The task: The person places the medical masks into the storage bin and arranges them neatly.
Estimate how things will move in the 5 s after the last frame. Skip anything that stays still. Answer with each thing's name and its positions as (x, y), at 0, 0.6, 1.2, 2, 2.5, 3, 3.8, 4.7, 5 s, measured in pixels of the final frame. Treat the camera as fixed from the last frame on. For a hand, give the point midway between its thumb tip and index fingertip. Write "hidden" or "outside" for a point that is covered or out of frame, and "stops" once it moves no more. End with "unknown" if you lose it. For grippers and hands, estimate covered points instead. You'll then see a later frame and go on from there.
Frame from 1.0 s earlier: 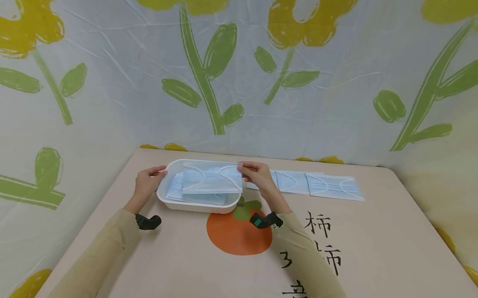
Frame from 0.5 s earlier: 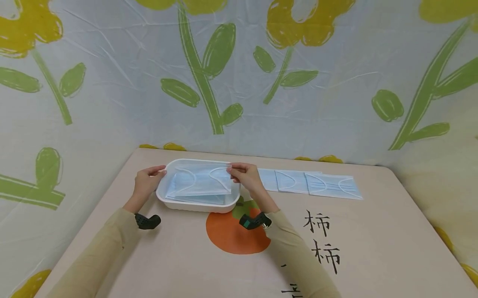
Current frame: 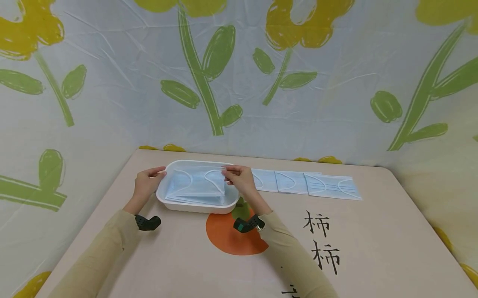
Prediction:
right hand: (230, 170) (228, 173) (232, 176) (242, 173) (259, 168) (278, 169) (310, 177) (341, 185) (350, 186)

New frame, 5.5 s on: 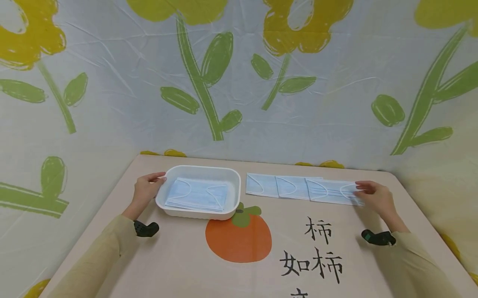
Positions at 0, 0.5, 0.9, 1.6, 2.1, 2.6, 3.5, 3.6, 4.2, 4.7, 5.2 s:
light blue medical mask: (334, 191) (334, 191) (334, 191) (334, 192) (334, 192) (334, 193) (332, 195) (332, 195) (328, 190) (315, 188) (297, 183)
right hand: (363, 187) (366, 185) (362, 185) (361, 187) (361, 187) (363, 187) (367, 191) (367, 190) (365, 185) (352, 182) (333, 178)

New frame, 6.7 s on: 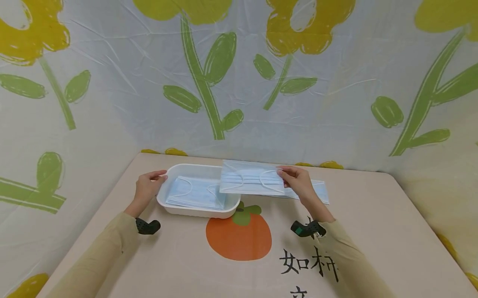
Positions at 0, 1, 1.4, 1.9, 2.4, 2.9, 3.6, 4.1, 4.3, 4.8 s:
light blue medical mask: (252, 178) (213, 186) (204, 188) (198, 188) (197, 190) stops
right hand: (286, 170) (247, 174) (237, 175) (231, 176) (228, 177) (230, 179) (242, 175) (257, 177) (264, 181) (279, 188)

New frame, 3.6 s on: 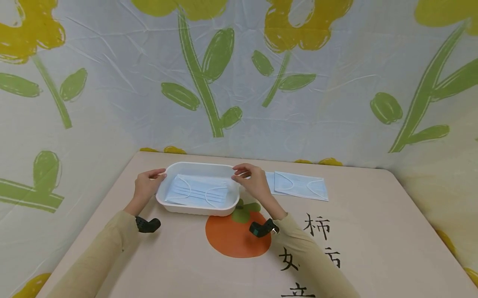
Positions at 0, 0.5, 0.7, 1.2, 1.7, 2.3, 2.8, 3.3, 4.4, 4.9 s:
right hand: (241, 173) (256, 174) (263, 178) (278, 186) (294, 185) (315, 181) (327, 179) (329, 180) stops

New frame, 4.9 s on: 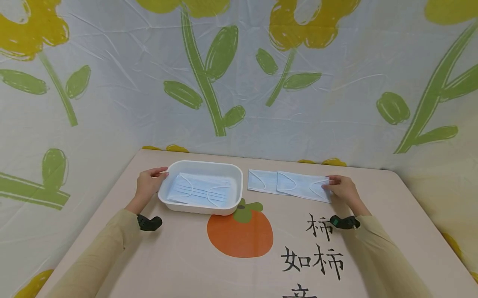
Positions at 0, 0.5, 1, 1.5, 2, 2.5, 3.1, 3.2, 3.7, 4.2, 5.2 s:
light blue medical mask: (303, 186) (304, 188) (305, 186) (303, 182) (288, 177) (272, 177) (244, 183) (239, 184) (223, 184) (210, 183) (199, 186)
right hand: (334, 183) (339, 185) (343, 185) (342, 180) (326, 174) (309, 173) (281, 179) (277, 179) (259, 178) (245, 176) (233, 177)

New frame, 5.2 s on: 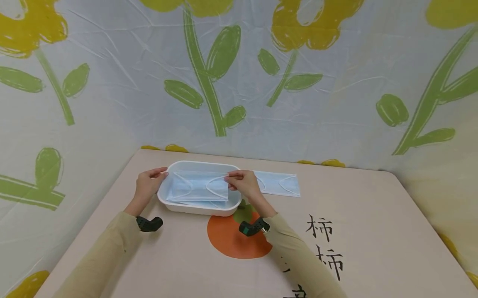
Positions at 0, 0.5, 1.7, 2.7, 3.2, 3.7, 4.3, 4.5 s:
right hand: (234, 177) (233, 177) (231, 180) (250, 181) (281, 184) (299, 182) (305, 176) (305, 175)

